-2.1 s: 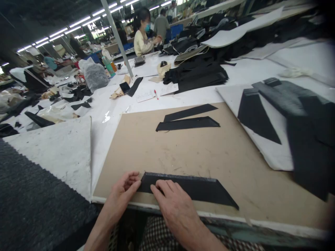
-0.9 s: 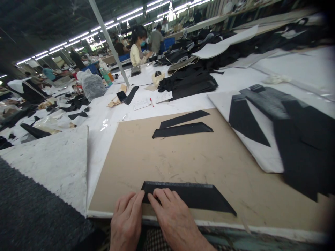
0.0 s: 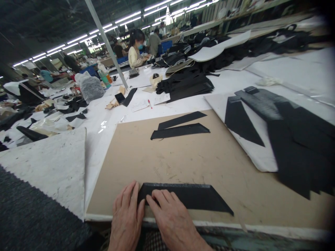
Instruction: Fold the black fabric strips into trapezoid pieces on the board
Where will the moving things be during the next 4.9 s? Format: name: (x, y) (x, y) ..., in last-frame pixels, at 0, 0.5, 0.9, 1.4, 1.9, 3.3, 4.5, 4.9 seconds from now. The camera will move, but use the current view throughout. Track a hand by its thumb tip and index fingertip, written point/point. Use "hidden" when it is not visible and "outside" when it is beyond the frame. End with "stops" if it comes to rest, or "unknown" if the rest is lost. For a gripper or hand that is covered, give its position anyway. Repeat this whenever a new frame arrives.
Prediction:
black trapezoid fabric strip with folded edges: (183, 195) (183, 196) (183, 196) (184, 196) (183, 196) (176, 196) (181, 197) (179, 196)
left hand: (140, 200)/(140, 184) (135, 199)/(138, 185) (133, 210)/(134, 198) (132, 215)/(137, 202) (136, 212)/(138, 195) (207, 191)/(205, 191) (205, 203)/(218, 194) (193, 192)/(196, 177)
right hand: (154, 209)/(148, 197) (156, 210)/(147, 197) (156, 210)/(147, 196) (157, 210)/(147, 197) (157, 210)/(147, 197) (233, 220)/(222, 200) (238, 210)/(225, 197) (221, 201)/(210, 184)

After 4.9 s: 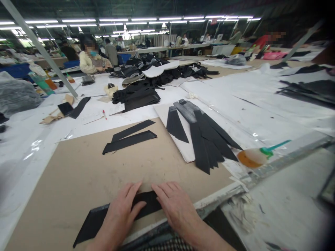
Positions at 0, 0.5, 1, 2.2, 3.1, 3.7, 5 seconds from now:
black trapezoid fabric strip with folded edges: (126, 210) (124, 213) (125, 212) (122, 215) (124, 213) (120, 216) (126, 213)
left hand: (140, 199)/(142, 183) (134, 200)/(140, 198) (127, 216)/(140, 198) (105, 224)/(114, 209) (84, 219)/(89, 215) (76, 225)/(89, 208) (88, 217)/(91, 215)
right hand: (162, 198)/(152, 186) (152, 194)/(144, 194) (152, 208)/(143, 198) (140, 211)/(129, 202) (103, 216)/(98, 214) (107, 211)/(98, 203) (101, 213)/(95, 214)

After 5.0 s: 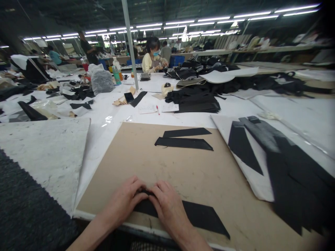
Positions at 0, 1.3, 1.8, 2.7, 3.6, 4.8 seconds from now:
left hand: (144, 194)/(146, 193) (140, 191)/(143, 195) (137, 203)/(145, 196) (156, 200)/(158, 202) unknown
right hand: (153, 196)/(149, 194) (154, 200)/(148, 196) (159, 207)/(151, 196) (176, 212)/(166, 200) (201, 221)/(197, 202) (211, 210)/(210, 210)

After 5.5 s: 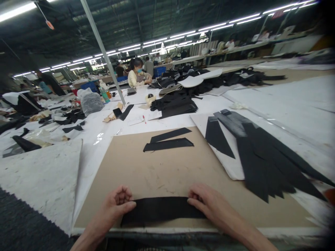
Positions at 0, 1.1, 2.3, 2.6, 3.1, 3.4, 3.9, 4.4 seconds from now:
black trapezoid fabric strip with folded edges: (162, 209) (185, 200) (189, 199) stops
left hand: (135, 202)/(130, 198) (157, 197)/(161, 193) (166, 197)/(169, 197) (165, 192)/(168, 194) (164, 193)/(165, 185) (163, 199)/(167, 190) stops
right hand: (191, 198)/(192, 200) (180, 215)/(171, 199) (174, 215)/(169, 200) (178, 216)/(170, 202) (177, 214)/(172, 204) (178, 203)/(171, 190) (176, 208)/(170, 191) (176, 208)/(171, 191)

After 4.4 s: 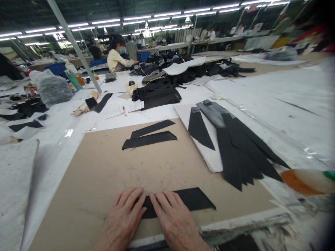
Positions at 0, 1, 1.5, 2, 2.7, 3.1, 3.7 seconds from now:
black trapezoid fabric strip with folded edges: (170, 202) (158, 206) (157, 203) (154, 178) (152, 140) (148, 141) (151, 140)
narrow flat black strip: (153, 128) (153, 128) (153, 128) (153, 128) (153, 128) (153, 128) (154, 111)
left hand: (141, 206)/(146, 196) (131, 207)/(128, 210) unknown
right hand: (157, 211)/(151, 194) (139, 207)/(144, 209) (189, 189)/(189, 195) (185, 163)/(185, 167) (173, 132)/(167, 132) (169, 142)/(161, 140) (162, 149)/(154, 144)

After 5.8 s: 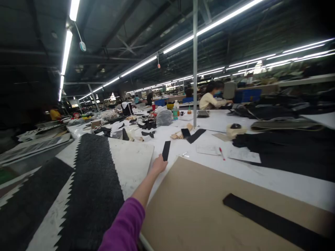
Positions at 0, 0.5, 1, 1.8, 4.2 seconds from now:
left hand: (170, 157)/(167, 156) (116, 235)/(116, 239) outside outside unknown

